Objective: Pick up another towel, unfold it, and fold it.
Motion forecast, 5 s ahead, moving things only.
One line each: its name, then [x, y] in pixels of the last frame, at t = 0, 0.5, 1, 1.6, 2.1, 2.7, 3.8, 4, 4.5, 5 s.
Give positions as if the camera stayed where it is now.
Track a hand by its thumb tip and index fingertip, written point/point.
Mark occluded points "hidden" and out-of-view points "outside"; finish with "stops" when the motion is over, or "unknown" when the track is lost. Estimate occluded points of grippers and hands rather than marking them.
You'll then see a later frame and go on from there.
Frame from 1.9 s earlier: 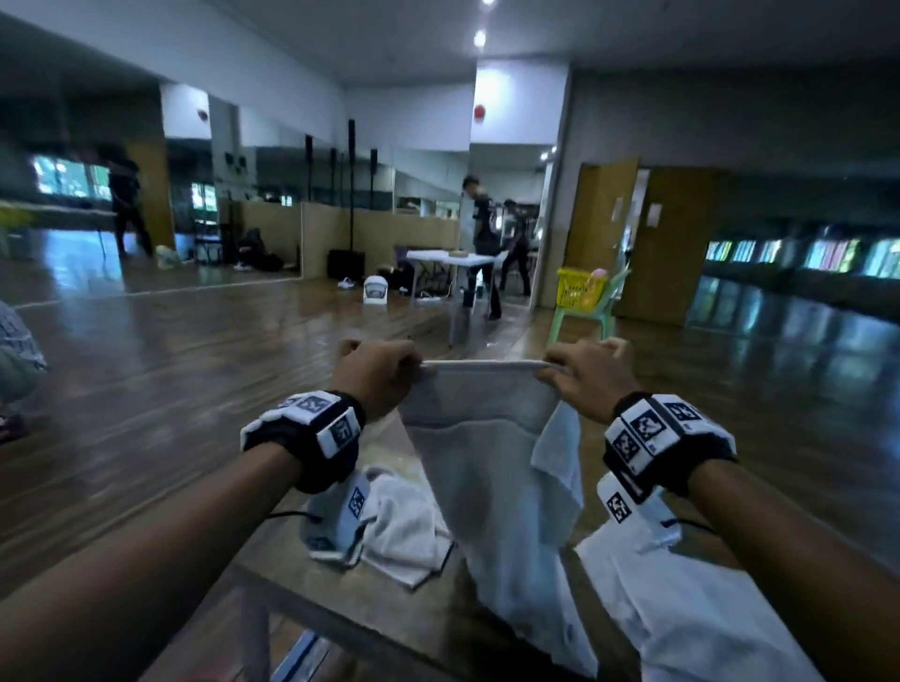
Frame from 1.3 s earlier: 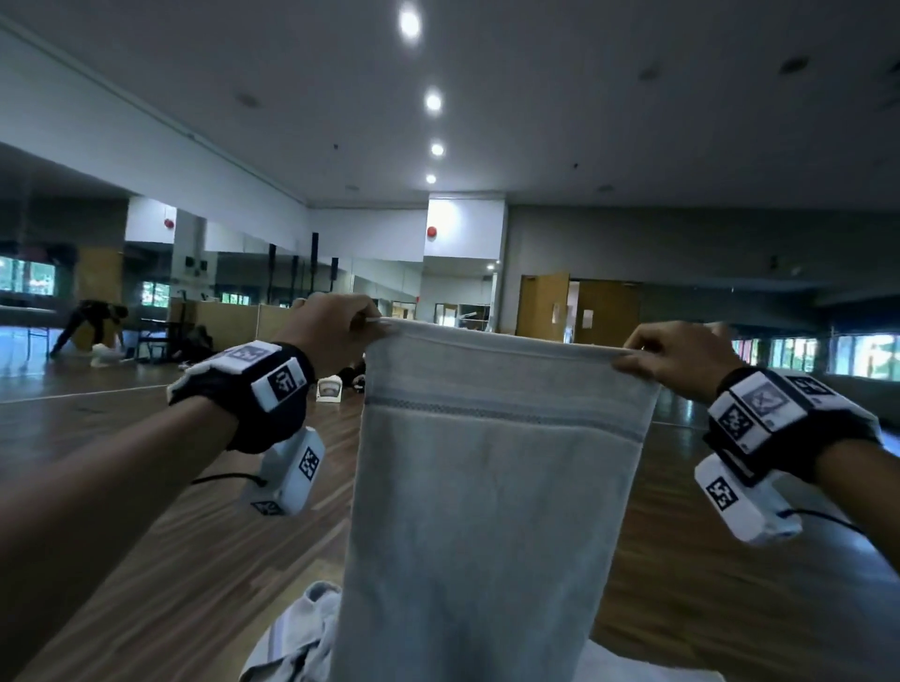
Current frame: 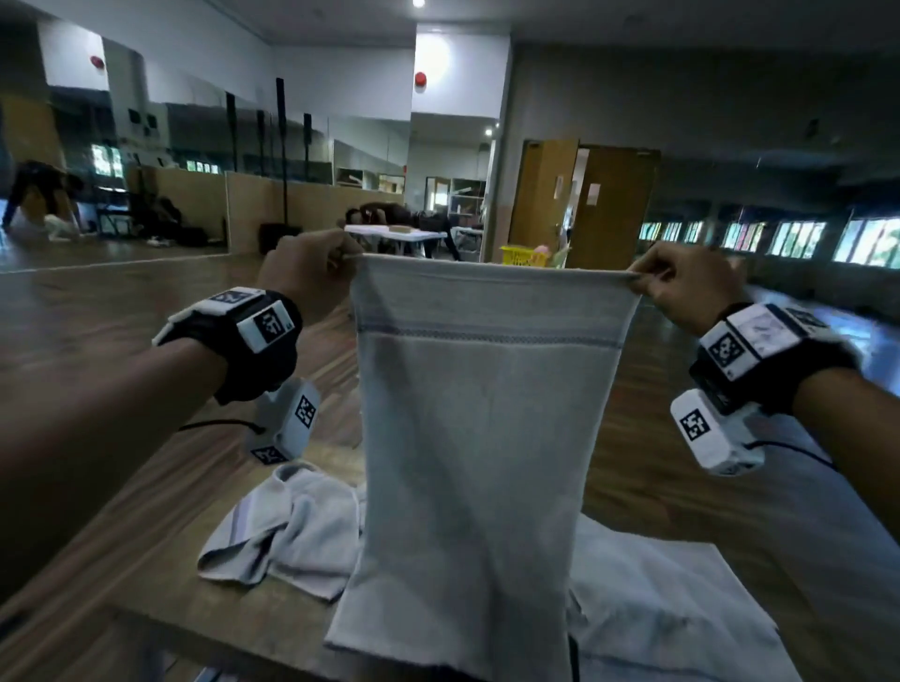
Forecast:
white towel with striped border: [475, 464] [461, 591] [462, 606] [455, 600] [451, 612] [457, 615] [479, 584] [504, 613] [477, 640] [467, 643]
left hand: [350, 263]/[356, 260] [353, 596]/[353, 594] [336, 659]/[340, 657] [313, 673]/[319, 667] [319, 641]/[322, 636] outside/[315, 680] [353, 471]/[353, 468] [352, 430]/[347, 437] [352, 496]/[345, 502] [357, 531]/[360, 527]
right hand: [626, 280]/[631, 283] [582, 613]/[575, 616] outside outside outside/[582, 678] outside [646, 535]/[642, 534] [689, 482]/[685, 482] [638, 548]/[633, 550] [601, 578]/[595, 573]

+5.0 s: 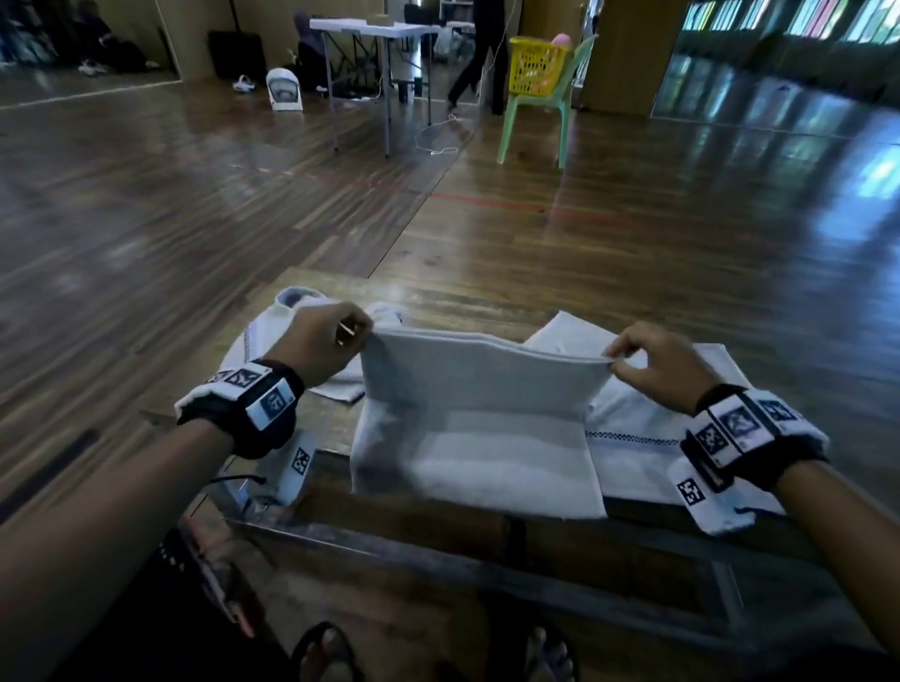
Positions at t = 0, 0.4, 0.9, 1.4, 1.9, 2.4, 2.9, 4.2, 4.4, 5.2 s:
white towel with striped border: [481, 422] [477, 446] [473, 413] [467, 419] [465, 421] [467, 418] [484, 445] [476, 447] [474, 448] [453, 420]
left hand: [364, 333]/[367, 330] [362, 447]/[364, 443] [364, 385]/[363, 384] [350, 451]/[356, 444] [349, 451]/[357, 445] [349, 457]/[354, 445] [348, 357]/[359, 358] [411, 431]/[396, 398] [438, 456]/[423, 414] [513, 503]/[514, 484]
right hand: [615, 364]/[609, 360] [578, 470]/[572, 466] [589, 396]/[586, 394] [582, 464]/[575, 454] [580, 466]/[574, 458] [588, 467]/[575, 453] [622, 385]/[617, 387] [528, 449]/[546, 413] [525, 448]/[545, 411] [560, 421]/[563, 418]

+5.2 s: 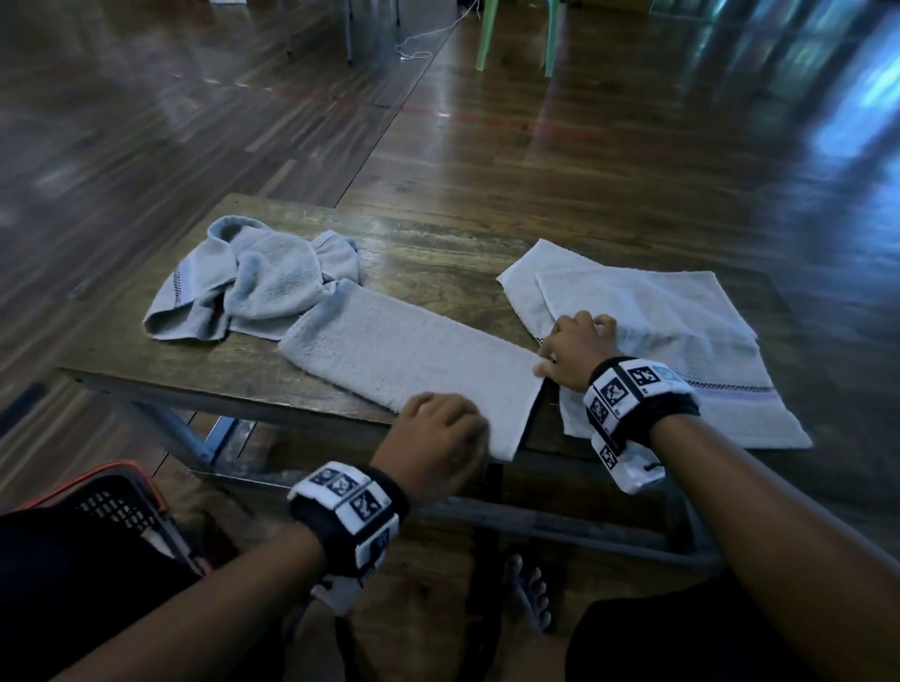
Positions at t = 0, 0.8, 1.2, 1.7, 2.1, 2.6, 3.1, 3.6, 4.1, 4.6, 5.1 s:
white towel with striped border: [418, 366] [482, 365] [463, 365] [435, 373] [430, 379] [430, 408] [430, 409] [431, 404] [432, 403] [429, 396] [429, 396]
left hand: [481, 454]/[483, 432] [504, 403]/[487, 396] [414, 358]/[401, 374] [364, 357]/[359, 373] [363, 364]/[355, 373] [373, 346]/[375, 345] [393, 353]/[398, 351] [390, 349]/[394, 346] [396, 354]/[402, 350] [410, 374]/[403, 336] [353, 369]/[342, 372]
right hand: [535, 362]/[539, 359] [589, 308]/[567, 304] [493, 287]/[489, 285] [429, 294]/[433, 302] [423, 312]/[423, 306] [466, 361]/[473, 349] [466, 350]/[464, 344] [465, 344]/[467, 345] [461, 347]/[463, 341] [442, 368]/[455, 335] [492, 361]/[496, 344]

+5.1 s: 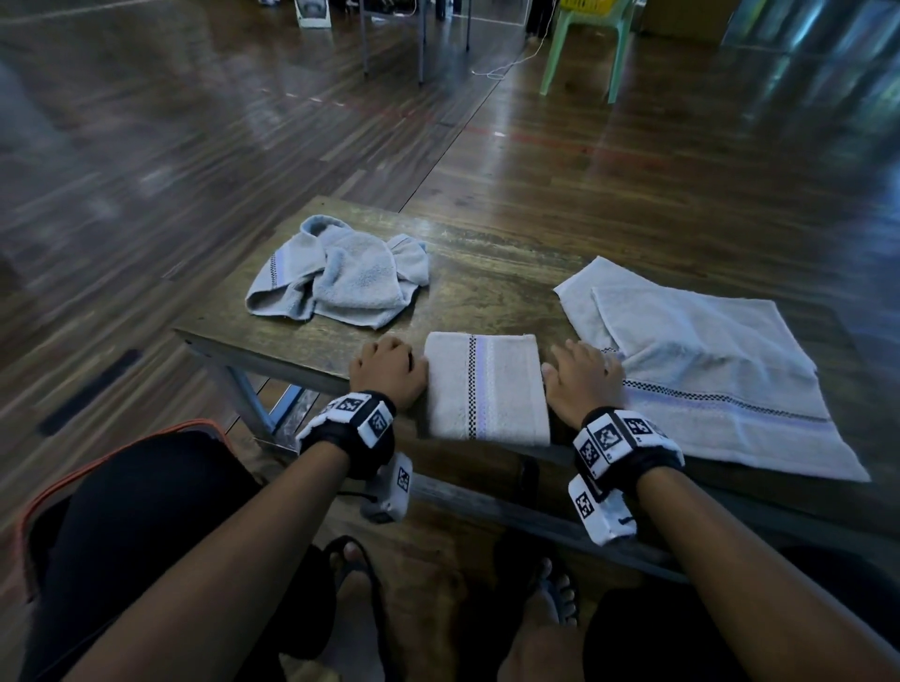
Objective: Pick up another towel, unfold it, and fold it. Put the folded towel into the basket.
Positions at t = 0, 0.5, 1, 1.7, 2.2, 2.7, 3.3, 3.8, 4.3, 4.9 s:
white towel with striped border: [485, 388] [485, 387] [486, 390] [477, 416] [471, 444] [476, 438] [450, 447] outside outside [1, 625]
left hand: [421, 355]/[409, 359] [448, 372]/[423, 383] [445, 373]/[430, 383] [436, 399]/[437, 393] [431, 415]/[430, 400] [434, 395]/[434, 382] [368, 300]/[374, 284] outside outside [79, 599]/[100, 594]
right hand: [548, 362]/[552, 347] [524, 372]/[540, 397] [523, 377]/[546, 398] [530, 405]/[530, 413] [516, 428]/[526, 444] [520, 421]/[525, 430] [556, 333]/[547, 345] [143, 306]/[125, 293] outside [171, 539]/[180, 551]

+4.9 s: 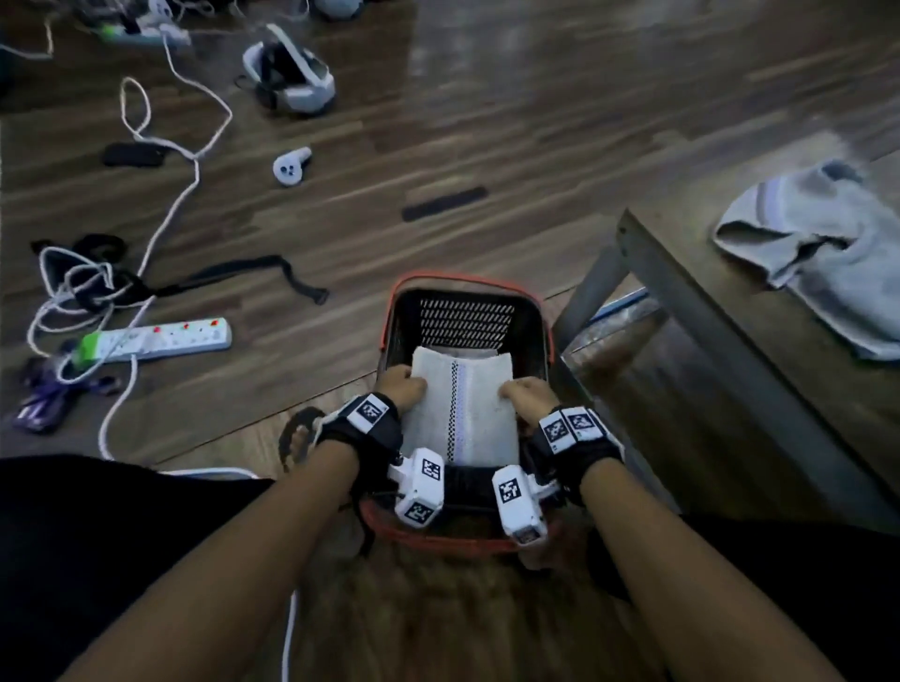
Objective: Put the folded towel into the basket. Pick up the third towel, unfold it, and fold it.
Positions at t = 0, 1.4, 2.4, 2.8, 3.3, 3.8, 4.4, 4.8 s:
white towel with striped border: [461, 408] [460, 364] [456, 321] stops
black basket with orange handles: [461, 408] [461, 408] [461, 408] [464, 405] [455, 363] [445, 338] [462, 335] [462, 335]
left hand: [429, 386]/[431, 389] [448, 363]/[438, 339] [448, 347]/[445, 354] [385, 373]/[382, 355] [372, 329]/[378, 315] [371, 306]/[373, 296] [552, 218]/[526, 210] outside
right hand: [498, 392]/[495, 404] [472, 375]/[484, 351] [480, 359]/[491, 363] [541, 388]/[556, 373] [541, 342]/[549, 334] [516, 322]/[526, 313] [644, 262]/[653, 272] outside

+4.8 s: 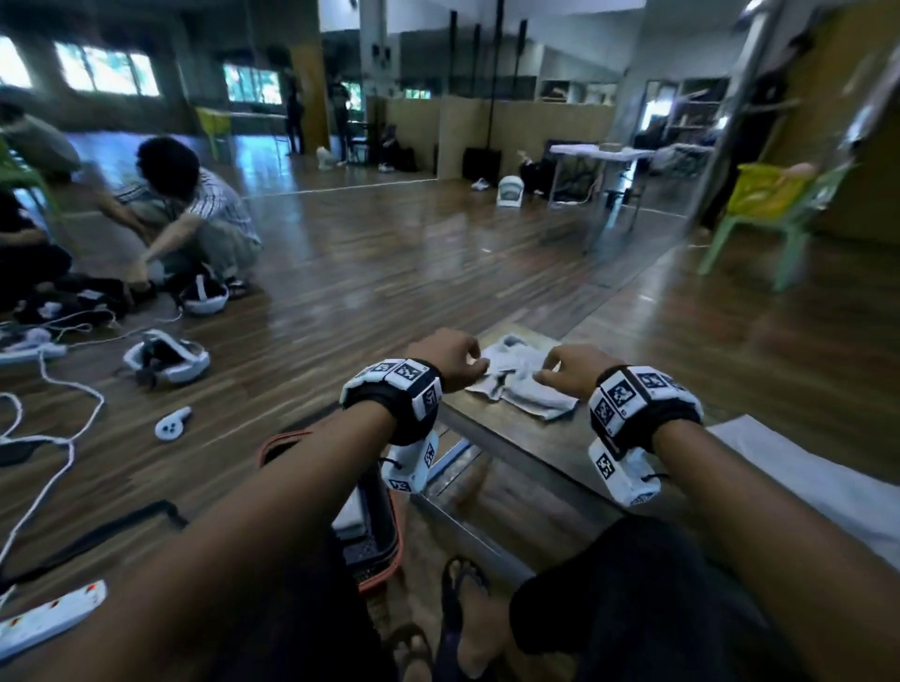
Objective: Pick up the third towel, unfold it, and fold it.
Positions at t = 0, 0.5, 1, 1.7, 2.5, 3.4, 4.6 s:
white towel with striped border: [520, 377] [520, 377] [523, 384] [567, 435] [567, 432] [588, 372] [679, 415]
left hand: [489, 360]/[477, 360] [515, 391]/[505, 395] [491, 401]/[493, 394] [520, 424]/[514, 414] [542, 458]/[526, 443] [626, 237]/[616, 244] [718, 196]/[714, 196]
right hand: [535, 370]/[551, 379] [577, 405]/[591, 417] [536, 410]/[539, 406] [637, 447]/[637, 457] [554, 431]/[541, 421] [658, 304]/[656, 305] [759, 244]/[760, 252]

